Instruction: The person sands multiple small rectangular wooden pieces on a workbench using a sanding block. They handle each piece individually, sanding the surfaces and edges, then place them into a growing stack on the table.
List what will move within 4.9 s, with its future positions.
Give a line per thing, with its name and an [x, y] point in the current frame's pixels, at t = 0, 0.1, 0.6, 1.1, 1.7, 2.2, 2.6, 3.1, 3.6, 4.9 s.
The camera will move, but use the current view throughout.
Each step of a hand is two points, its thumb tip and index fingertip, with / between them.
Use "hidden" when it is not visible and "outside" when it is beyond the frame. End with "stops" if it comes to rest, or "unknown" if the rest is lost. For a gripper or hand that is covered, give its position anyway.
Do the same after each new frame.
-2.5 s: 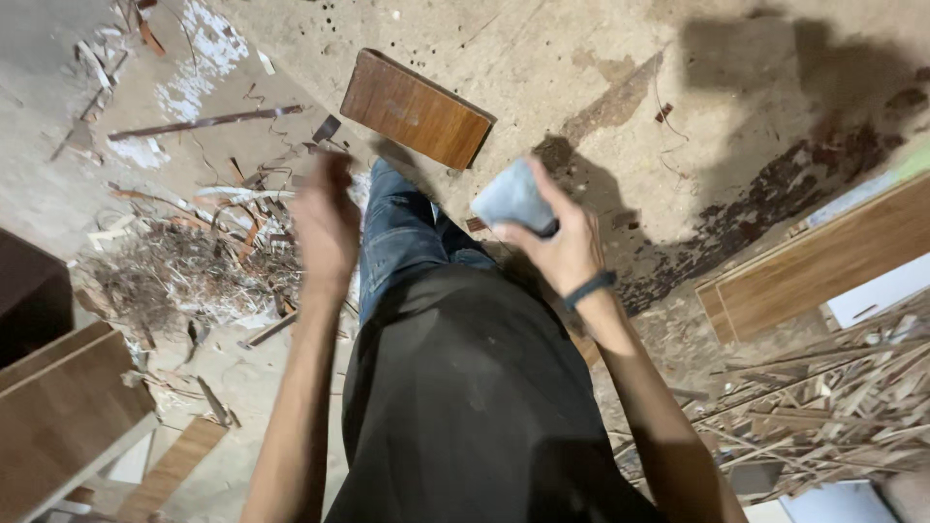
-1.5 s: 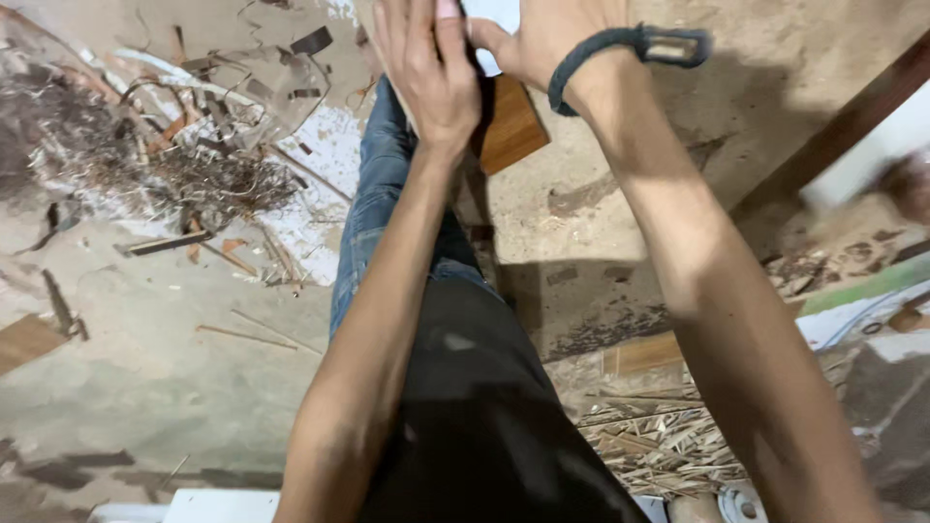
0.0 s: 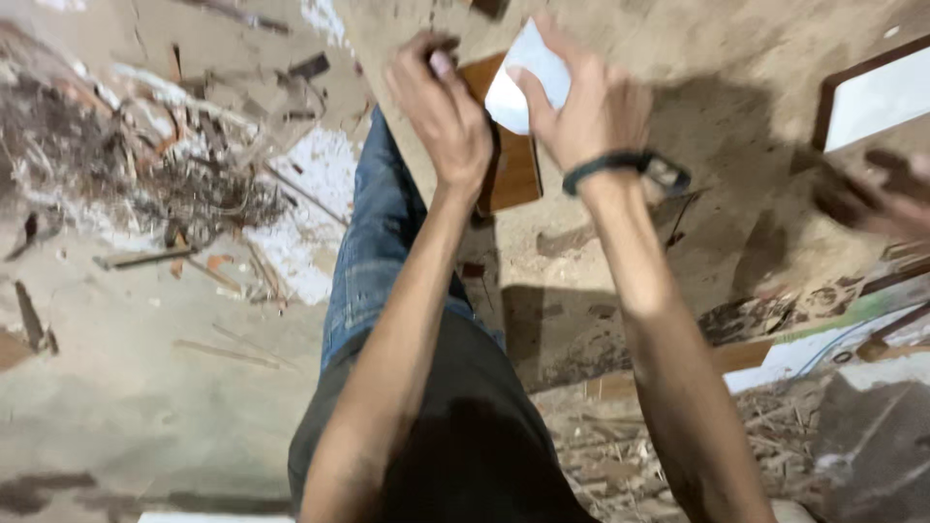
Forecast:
metal scraper with black handle: [526, 84] [525, 128] [581, 257] [632, 254] [600, 250] [617, 301] [612, 335] [582, 328] [609, 347] [549, 236]
orange-brown wooden piece: [497, 142] [486, 127] [505, 98] outside outside [496, 37] stops
blue laminated wooden piece: hidden hidden hidden outside outside outside [531, 238] [523, 245] [544, 217] [519, 150]
left hand: [439, 53]/[444, 44] [422, 40]/[426, 28] [563, 123]/[464, 76] outside unknown
right hand: [515, 72]/[548, 19] [525, 116]/[551, 68] [583, 246]/[611, 221] [642, 253]/[658, 227] [612, 238]/[631, 228] [643, 286]/[616, 266] [643, 338]/[593, 339] [604, 299]/[564, 316] [584, 367]/[646, 324] [546, 235]/[577, 208]

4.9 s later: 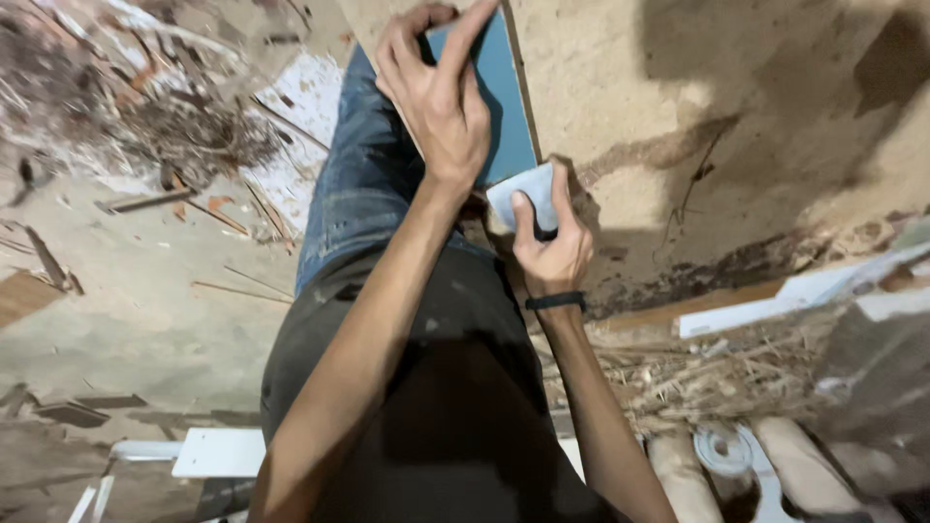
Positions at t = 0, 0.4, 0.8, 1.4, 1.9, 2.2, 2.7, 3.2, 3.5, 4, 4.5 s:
metal scraper with black handle: [526, 200] [523, 204] [517, 52] [523, 161] [506, 127] [509, 224] [498, 188] [650, 294] [573, 251] [561, 214] [615, 348]
blue laminated wooden piece: [487, 99] [489, 96] [494, 106] [425, 150] [441, 137] [469, 143] [466, 163] [479, 118] [466, 139] [473, 179] [519, 140]
left hand: [465, 63]/[487, 8] [467, 58]/[493, 8] [470, 71]/[488, 18] [455, 75]/[448, 76] [419, 126]/[398, 77] [456, 87]/[439, 60] [452, 95]/[441, 46] [473, 163]/[457, 111] [434, 164]/[504, 149] [459, 177]/[506, 122] [482, 162]/[579, 115]
right hand: [521, 199]/[559, 166] [523, 206]/[562, 172] [496, 66]/outside [504, 156]/[532, 106] [495, 125]/[518, 61] [506, 216]/[534, 178] [503, 178]/[529, 130] [702, 286]/[652, 234] [620, 225]/[548, 237] [566, 173]/[547, 212] [597, 351]/[629, 342]

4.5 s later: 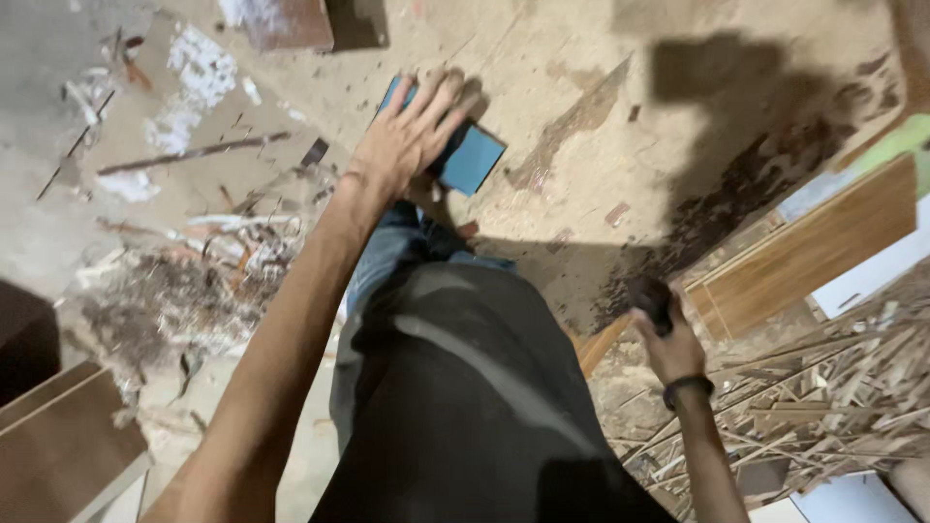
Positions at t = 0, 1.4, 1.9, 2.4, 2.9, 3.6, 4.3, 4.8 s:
metal scraper with black handle: [650, 301] [437, 112] [405, 51] [428, 168] [401, 121] [557, 212] [560, 195] [562, 185]
blue laminated wooden piece: [448, 139] [393, 154] [393, 124] [420, 109] [421, 109] [473, 188] outside outside
left hand: [421, 163]/[462, 89] [371, 56]/[360, 61] [353, 78]/[338, 46] [353, 67]/[345, 50] [333, 75]/[335, 55] [450, 128]/[441, 127] outside outside
right hand: [631, 309]/[663, 291] [424, 119]/[424, 64] [394, 61]/[385, 4] [413, 156]/[430, 116] [370, 82]/[393, 24] [550, 204]/[571, 179] unknown

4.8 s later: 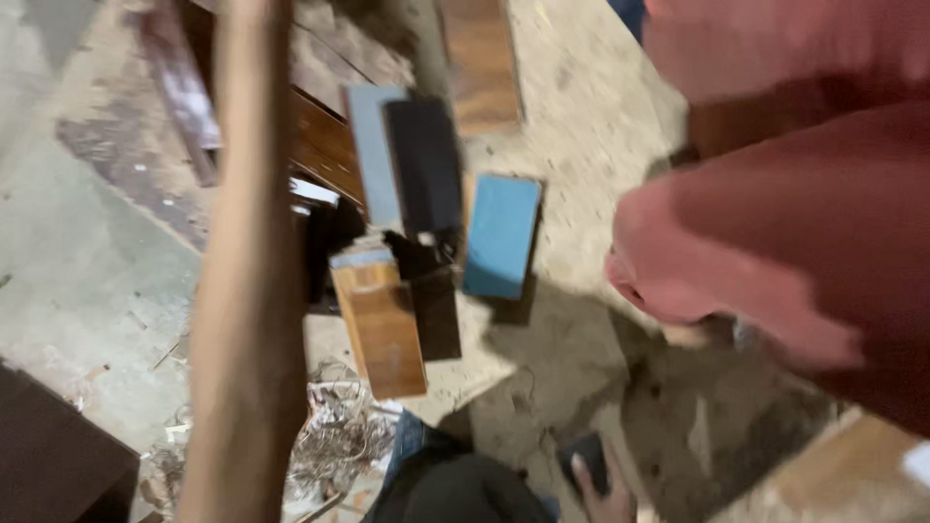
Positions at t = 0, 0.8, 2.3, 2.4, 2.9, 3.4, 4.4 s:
metal scraper with black handle: [584, 462] [496, 417] [572, 509] [587, 509] [528, 471] [498, 418] [491, 394]
brown wood-grain piece: [372, 183] [513, 458] [544, 509] [538, 502] [484, 454] [446, 429] [390, 481]
left hand: [375, 1]/outside [513, 475]/[481, 401] [543, 421]/[537, 372] [537, 417]/[533, 368] [440, 392]/[428, 375] [447, 384]/[447, 365] [456, 407]/[456, 387]
right hand: [578, 444]/[604, 435] [474, 408]/[487, 385] [578, 470]/[567, 519] [611, 484]/[576, 519] [516, 476]/[555, 440] [489, 428]/[498, 381] [482, 402]/[484, 364]

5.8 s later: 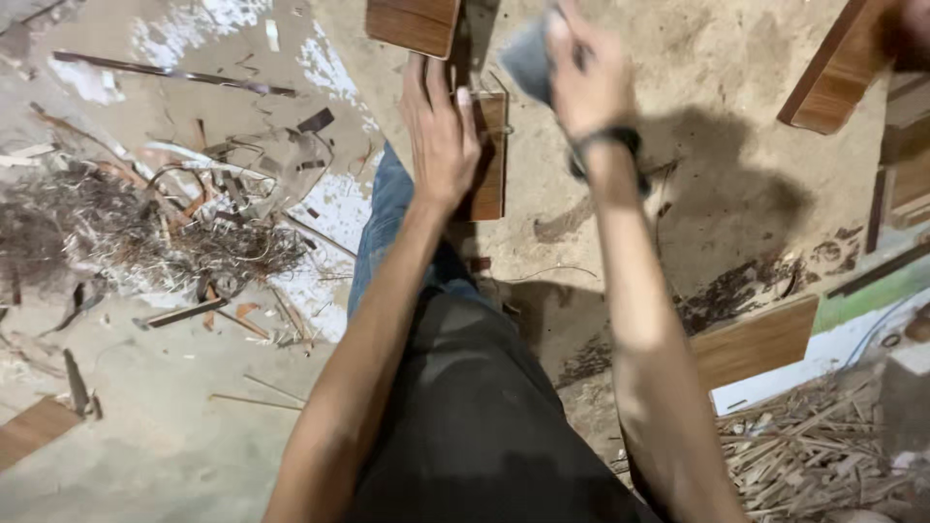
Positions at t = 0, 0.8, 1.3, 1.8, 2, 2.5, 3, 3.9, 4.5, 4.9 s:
metal scraper with black handle: [538, 61] [592, 278] [578, 256] [636, 467] [610, 440] [520, 349] [598, 243] [531, 239] [525, 225] [541, 221]
brown wood-grain piece: [480, 154] [523, 179] [510, 188] [475, 165] [484, 123] stops
left hand: [475, 80]/[433, 35] [479, 180]/[547, 186] [491, 183]/[563, 181] [480, 204]/[531, 153] [485, 228]/[555, 246] [466, 286]/[485, 276] [459, 126]/[468, 94] [516, 245]/[517, 209] [516, 211]/[506, 205] [461, 142]/[442, 164]
right hand: [559, 21]/[567, 12] [627, 270]/[581, 286] [593, 218]/[562, 254] [708, 461]/[681, 446] [621, 436]/[634, 444] [522, 370]/[538, 314] [591, 245]/[627, 214] [520, 250]/[546, 205] [510, 235]/[536, 180] [527, 228]/[560, 179]

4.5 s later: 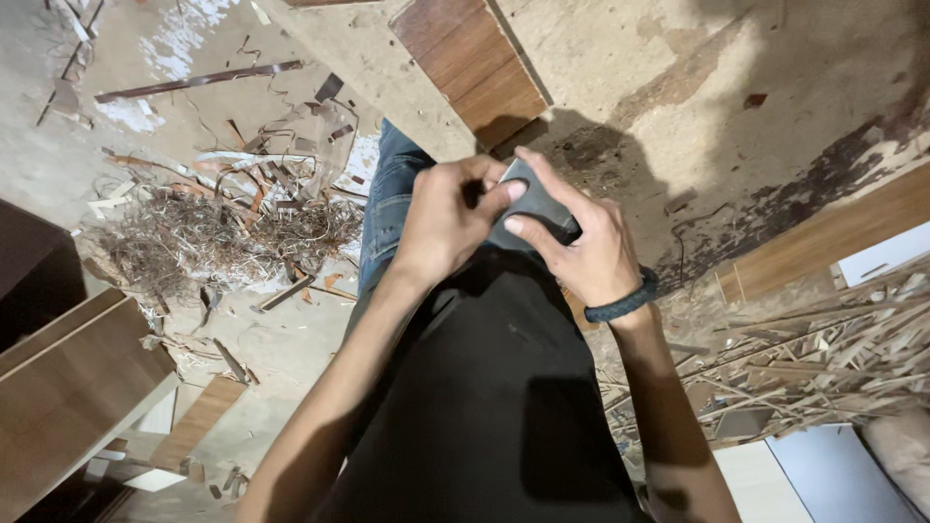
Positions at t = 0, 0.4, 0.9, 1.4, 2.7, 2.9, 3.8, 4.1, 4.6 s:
metal scraper with black handle: [529, 206] [551, 193] [516, 106] outside [512, 98] [500, 79] [490, 99] [504, 93] [517, 153]
brown wood-grain piece: [469, 68] [469, 68] [477, 45] [494, 72] [417, 82] [406, 93] [403, 80] [431, 70] [457, 86]
left hand: [515, 192]/[505, 185] [434, 126]/[424, 154] outside [441, 5]/outside [449, 22]/[455, 2] [452, 19]/[463, 1] [453, 16]/[456, 14] [411, 17]/outside outside
right hand: [511, 224]/[530, 150] [535, 206]/[565, 136] [492, 104]/[522, 29] [453, 18]/outside [496, 84]/[513, 18] [499, 84]/[506, 17] [443, 57]/outside [478, 65]/outside [496, 133]/[517, 84]

